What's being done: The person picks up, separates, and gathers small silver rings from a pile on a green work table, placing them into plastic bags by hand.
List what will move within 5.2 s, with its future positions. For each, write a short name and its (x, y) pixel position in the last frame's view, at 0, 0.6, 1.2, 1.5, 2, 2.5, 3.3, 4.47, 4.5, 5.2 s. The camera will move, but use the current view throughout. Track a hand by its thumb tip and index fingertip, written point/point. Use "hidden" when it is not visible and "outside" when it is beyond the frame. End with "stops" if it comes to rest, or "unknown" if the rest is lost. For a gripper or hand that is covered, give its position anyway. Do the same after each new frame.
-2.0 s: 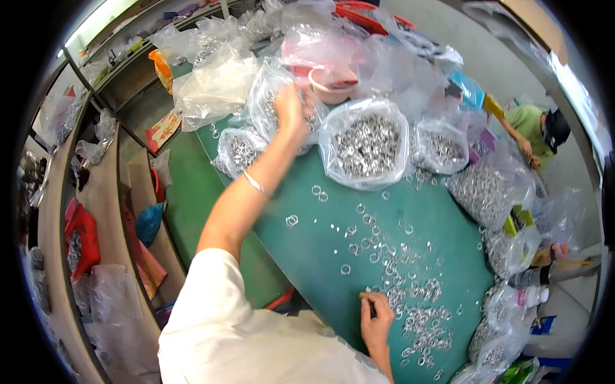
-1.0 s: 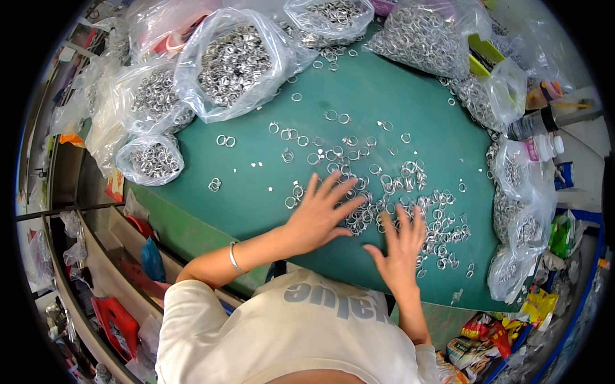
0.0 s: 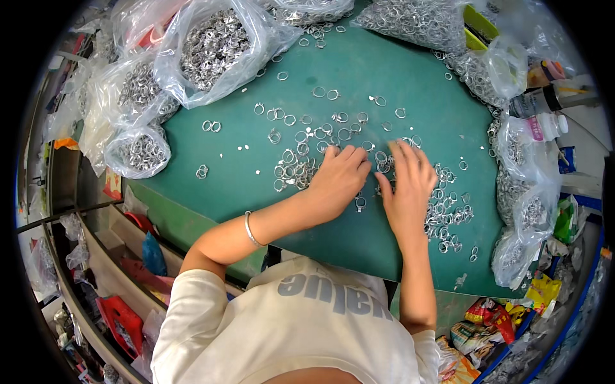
pile of small silver rings: (370, 173) (352, 168) (352, 168) (355, 163) (400, 173) (410, 183) stops
small silver ring: hidden (225, 179) (200, 125) (206, 124) (187, 118) stops
left hand: (356, 183)/(369, 167) (235, 186)/(226, 174) (214, 129)/(207, 117) (215, 127)/(216, 116) (294, 189)/(302, 174) (290, 171)/(298, 157) (207, 120)/(208, 112) (275, 160)/(276, 142) (275, 162)/(276, 143) (298, 172)/(300, 151)
right hand: (381, 174)/(389, 151) (349, 209)/(348, 183) (344, 213)/(347, 183) (315, 217)/(310, 179) (378, 185)/(374, 170) (315, 181)/(314, 164) (325, 164)/(326, 135) (329, 167)/(325, 156) (330, 167)/(325, 155) (323, 160)/(326, 153)

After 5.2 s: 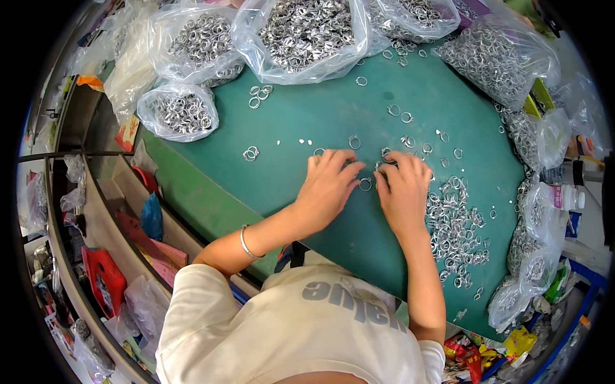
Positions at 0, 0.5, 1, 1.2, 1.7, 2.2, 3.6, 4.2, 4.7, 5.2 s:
pile of small silver rings: (452, 221) (452, 221) (452, 221) (449, 218) (451, 214) (441, 187) (432, 185) stops
small silver ring: hidden hidden hidden hidden hidden hidden (401, 256) (555, 242) hidden hidden
left hand: (352, 182)/(362, 163) (373, 176)/(392, 160) (427, 291)/(451, 287) (436, 265)/(456, 265) (439, 213)/(455, 207) (436, 216)/(453, 206) (395, 257)/(401, 244) (406, 251)/(419, 240) (402, 244)/(417, 232) outside
right hand: (379, 177)/(385, 171) (418, 279)/(423, 280) (465, 302)/(473, 304) (468, 291)/(486, 289) (432, 260)/(451, 243) (468, 263)/(481, 255) (433, 265)/(442, 253) (558, 241)/(565, 234) (595, 225)/(600, 223) (497, 211)/(505, 198)

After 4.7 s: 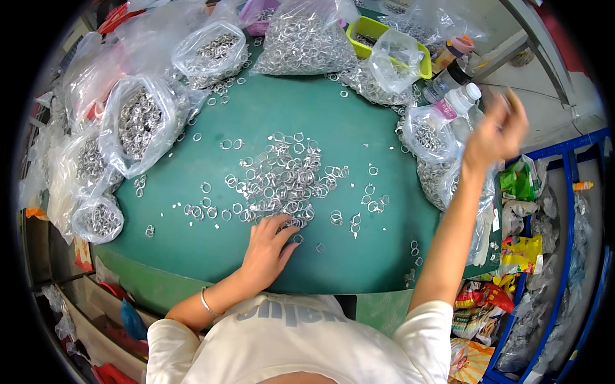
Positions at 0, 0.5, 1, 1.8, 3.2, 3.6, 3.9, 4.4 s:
pile of small silver rings: (283, 180) (283, 180) (283, 180) (294, 168) (269, 173) (252, 176) stops
left hand: (291, 247)/(296, 231) outside unknown
right hand: (493, 95)/(499, 88) (360, 168)/(362, 150) (312, 213)/(311, 207) (319, 193)/(321, 166) (340, 176)/(342, 166) (309, 247)/(306, 234) (320, 196)/(321, 187) (342, 221)/(342, 216)

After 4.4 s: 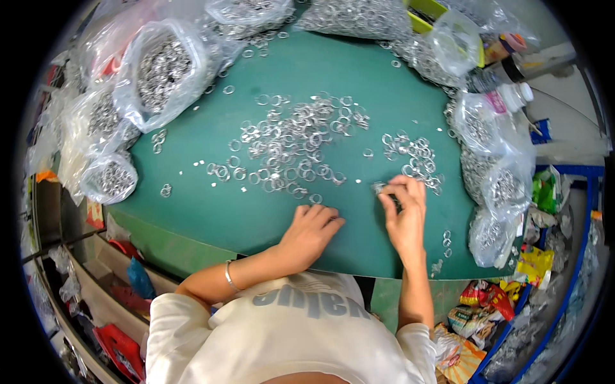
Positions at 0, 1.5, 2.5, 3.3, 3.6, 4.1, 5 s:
pile of small silver rings: (293, 139) (293, 139) (293, 139) (293, 139) (296, 139) (294, 142) (310, 138)
left hand: (327, 234)/(340, 221) (205, 158)/(186, 137) (280, 152)/(283, 142) (290, 141)/(290, 134) (251, 135)/(256, 123) (285, 135)/(285, 120) (306, 138)/(312, 126)
right hand: (382, 197)/(383, 192) (332, 205)/(334, 160) (337, 152)/(335, 142) (340, 149)/(342, 135) (311, 135)/(308, 112) (307, 133)/(310, 126) (324, 139)/(330, 134)

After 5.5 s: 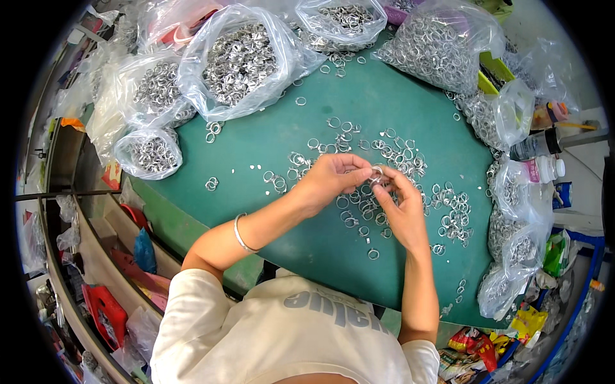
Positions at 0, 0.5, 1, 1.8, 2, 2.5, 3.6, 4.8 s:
tangled silver rings: (377, 177) (374, 190) (373, 210) (376, 214) (377, 217) (375, 234) (372, 242) (354, 256)
left hand: (368, 173)/(372, 173) (363, 193)/(369, 193) (360, 213)/(367, 213) (367, 201)/(375, 211) (373, 211)/(373, 216) (376, 229)/(372, 226) (369, 233)/(371, 233) (346, 214)/(347, 218)
right hand: (376, 185)/(377, 168) (372, 200)/(379, 180) (378, 214)/(382, 207) (389, 226)/(386, 216) (390, 228)/(384, 221) (385, 240)/(381, 236) (375, 239)/(372, 242) (363, 252)/(364, 250)

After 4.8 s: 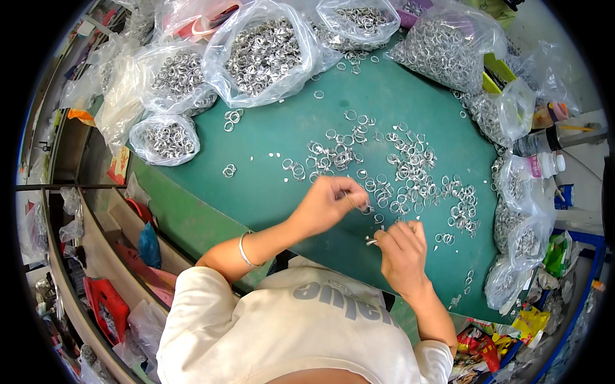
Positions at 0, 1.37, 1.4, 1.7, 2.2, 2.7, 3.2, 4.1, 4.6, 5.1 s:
small silver ring: (365, 207) (334, 152) (335, 153) (336, 163) (340, 191) (389, 211) hidden hidden hidden hidden
small silver ring: hidden hidden hidden hidden hidden hidden hidden hidden (428, 197) (361, 207)
left hand: (364, 200)/(364, 205) (332, 149)/(336, 156) (332, 150)/(336, 157) (336, 165)/(347, 161) (339, 190)/(354, 184) (385, 215)/(396, 198) (371, 185)/(376, 177) (374, 163)/(381, 158) (384, 178)/(394, 168) (353, 198)/(359, 213)
right hand: (380, 237)/(381, 235) (385, 161)/(388, 148) (383, 161)/(386, 148) (369, 167)/(375, 158) (380, 201)/(384, 189) (390, 215)/(391, 209) (484, 196)/(493, 184) (426, 177)/(429, 172) (428, 198)/(429, 192) (366, 206)/(365, 198)

